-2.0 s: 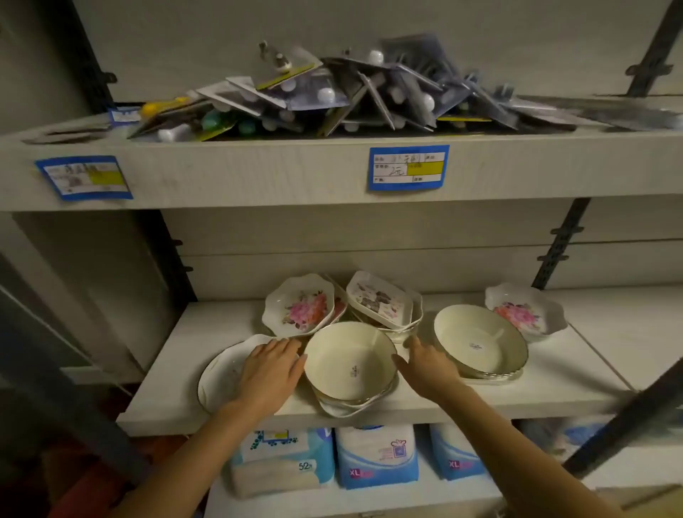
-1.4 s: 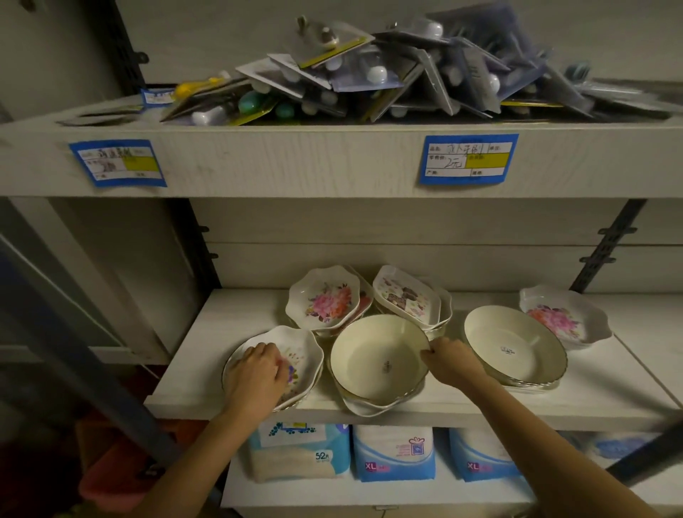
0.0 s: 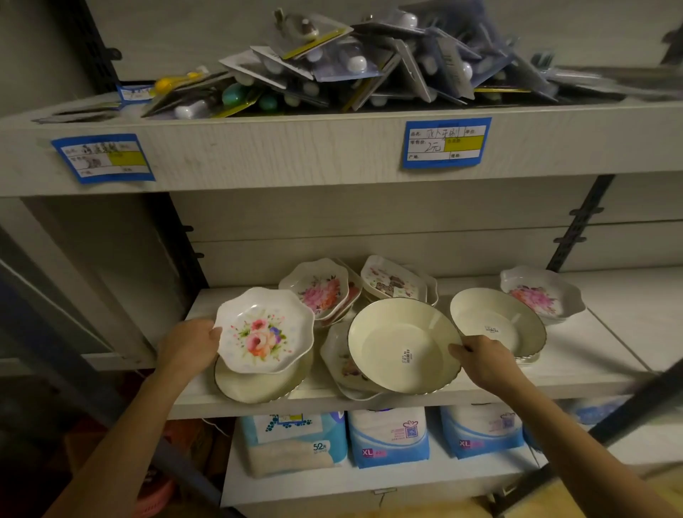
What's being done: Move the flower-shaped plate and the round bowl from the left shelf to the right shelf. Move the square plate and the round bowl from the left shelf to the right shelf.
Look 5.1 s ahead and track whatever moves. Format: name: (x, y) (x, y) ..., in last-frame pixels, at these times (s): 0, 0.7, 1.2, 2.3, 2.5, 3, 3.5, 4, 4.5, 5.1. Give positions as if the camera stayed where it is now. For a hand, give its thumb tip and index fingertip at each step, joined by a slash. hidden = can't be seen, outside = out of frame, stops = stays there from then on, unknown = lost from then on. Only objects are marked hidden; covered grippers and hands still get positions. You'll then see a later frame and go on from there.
flower-shaped plate with multicolored bouquet: (264, 331) (482, 358) outside outside outside outside outside (669, 287) stops
round cream bowl: (406, 346) (653, 443) outside outside outside outside outside outside stops
left hand: (217, 323)/(213, 343) (419, 321)/(408, 340) (619, 362)/(613, 386) outside outside outside (678, 293)/outside (650, 289)/(636, 304) outside outside
right hand: (453, 342)/(458, 363) outside outside outside outside outside outside outside outside outside

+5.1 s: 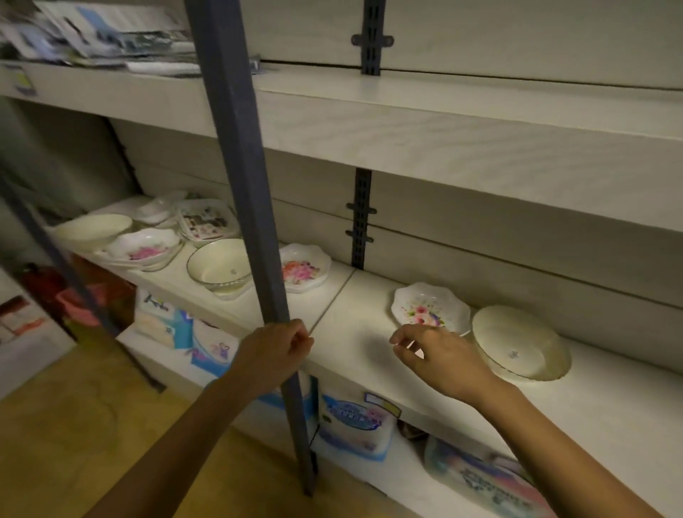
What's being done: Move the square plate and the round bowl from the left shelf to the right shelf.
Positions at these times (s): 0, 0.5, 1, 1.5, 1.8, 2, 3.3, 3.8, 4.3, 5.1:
square giraffe plate: (207, 220) (207, 220) (207, 220) (207, 220) (207, 220) (207, 220) (200, 209) (172, 200) (172, 233) (215, 343)
round cream bowl: (222, 264) (222, 264) (222, 264) (222, 264) (222, 264) (227, 265) (204, 240) (193, 245) (150, 278) (231, 464)
left hand: (313, 334)/(307, 339) (182, 312)/(177, 321) (143, 270)/(141, 276) (154, 237)/(152, 242) (159, 230)/(160, 235) (158, 224)/(156, 229) (173, 199)/(178, 199) (150, 194)/(142, 193) (147, 220)/(142, 221) (180, 322)/(172, 325)
right hand: (393, 340)/(386, 339) (245, 328)/(246, 324) (202, 277)/(209, 280) (237, 260)/(253, 269) (245, 269)/(261, 271) (250, 268)/(264, 271) (230, 253)/(229, 268) (218, 265)/(216, 285) (178, 316)/(158, 335) outside

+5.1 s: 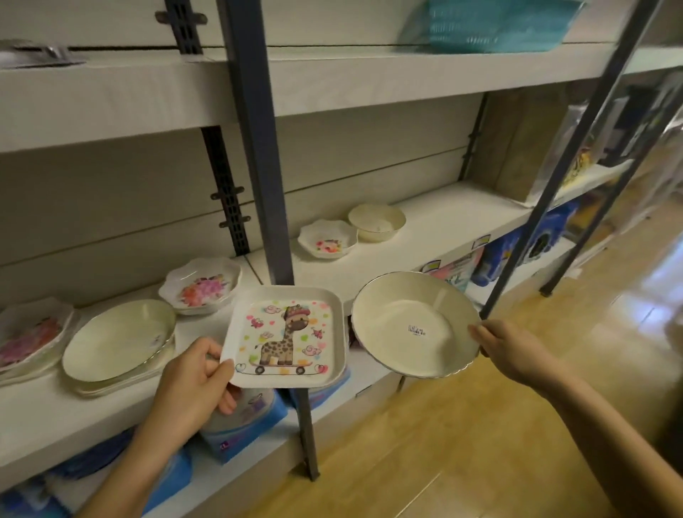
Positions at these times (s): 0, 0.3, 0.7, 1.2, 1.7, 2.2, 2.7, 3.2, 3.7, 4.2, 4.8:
square giraffe plate: (285, 336) (340, 315) (357, 257) (358, 221) (359, 209) (379, 202) (423, 194) (423, 200) (422, 206) stops
round cream bowl: (416, 325) (443, 291) (438, 232) (403, 206) (375, 216) (369, 218) stops
left hand: (229, 362)/(231, 366) (300, 334)/(303, 337) (328, 274)/(332, 275) (339, 239)/(347, 239) (347, 229)/(354, 229) (367, 217)/(372, 217) (411, 207)/(420, 204) (413, 208)/(414, 208) (420, 205)/(413, 212) (417, 219)/(407, 227) (351, 308)/(350, 316)
right hand: (470, 322)/(479, 351) (485, 291)/(490, 317) (469, 229)/(474, 250) (429, 198)/(434, 213) (401, 206)/(402, 219) (418, 203)/(419, 206) (478, 184)/(475, 187) (489, 178)/(484, 183) (481, 176)/(478, 181) (450, 196)/(445, 201) (397, 257)/(385, 261)

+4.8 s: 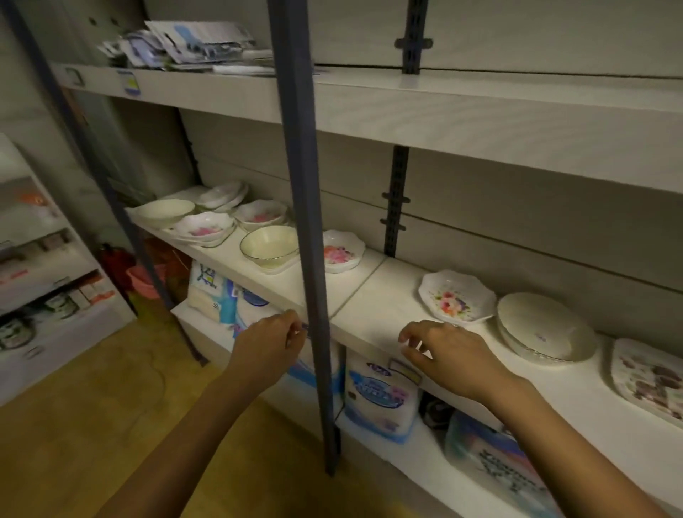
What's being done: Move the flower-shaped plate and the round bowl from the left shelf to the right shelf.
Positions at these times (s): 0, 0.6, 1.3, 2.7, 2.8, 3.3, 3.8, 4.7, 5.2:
flower-shaped plate with pink and orange roses: (204, 226) (204, 226) (204, 226) (215, 235) (214, 233) (205, 210) (219, 228) (281, 334) (375, 337)
round cream bowl: (270, 245) (270, 245) (270, 245) (258, 247) (257, 247) (255, 245) (239, 273) (342, 459) (493, 444)
left hand: (304, 325)/(298, 329) (218, 263)/(213, 266) (205, 215)/(204, 218) (187, 220)/(187, 225) (187, 219)/(185, 225) (182, 198)/(167, 202) (202, 208)/(180, 209) (258, 292)/(232, 298) (344, 303)/(316, 312)
right hand: (399, 342)/(394, 335) (264, 276)/(264, 273) (265, 244)/(278, 248) (256, 252)/(269, 251) (255, 252)/(268, 251) (250, 251)/(265, 252) (230, 287)/(247, 286) outside (548, 517)/(549, 503)

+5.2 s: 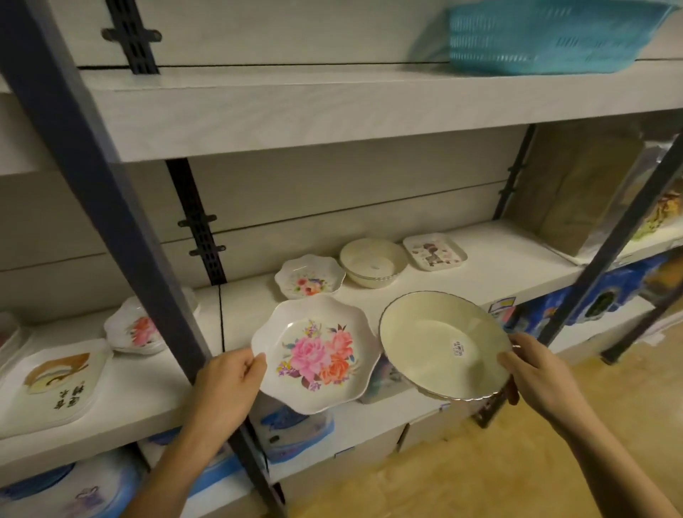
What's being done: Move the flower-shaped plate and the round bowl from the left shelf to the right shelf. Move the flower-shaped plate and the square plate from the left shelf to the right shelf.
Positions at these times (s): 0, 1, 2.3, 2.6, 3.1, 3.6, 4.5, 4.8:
flower-shaped plate with pink and orange roses: (316, 354) (315, 274) (308, 276) stops
round cream bowl: (445, 345) (419, 262) (375, 257) stops
left hand: (261, 351)/(248, 384) (283, 280)/(285, 294) (296, 286)/(293, 289) (299, 295)/(293, 298) (285, 323)/(288, 325) (103, 463)/(103, 478) outside outside
right hand: (499, 352)/(490, 345) (454, 254)/(444, 253) (402, 252)/(407, 253) (398, 252)/(401, 242) (348, 269)/(338, 269) (228, 377)/(220, 381) (41, 396)/(53, 393) (57, 380)/(75, 381)

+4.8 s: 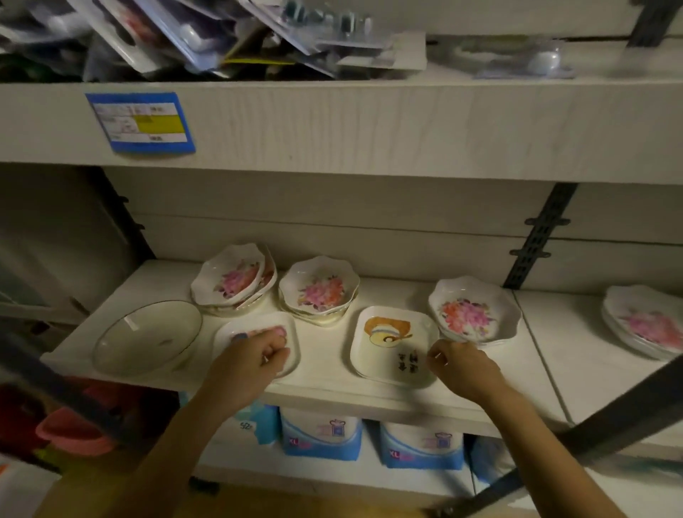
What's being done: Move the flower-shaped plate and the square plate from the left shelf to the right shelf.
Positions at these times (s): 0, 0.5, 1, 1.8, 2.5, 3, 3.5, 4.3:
flower-shaped plate with pink and orange roses: (319, 286) (319, 286) (319, 286) (316, 285) (310, 278) (332, 304) (427, 400) outside
square plate with food drawing and Chinese characters: (395, 346) (397, 346) (397, 338) (402, 334) (409, 325) (442, 363) outside outside
left hand: (287, 346)/(284, 354) (270, 311)/(266, 321) (266, 294)/(260, 312) (293, 303)/(286, 315) (284, 284)/(273, 290) (288, 305)/(271, 316) (364, 387)/(345, 401) outside
right hand: (427, 351)/(428, 354) (434, 359)/(444, 355) (437, 340)/(434, 346) (443, 342)/(440, 360) (453, 339)/(449, 362) (492, 387)/(477, 403) outside outside

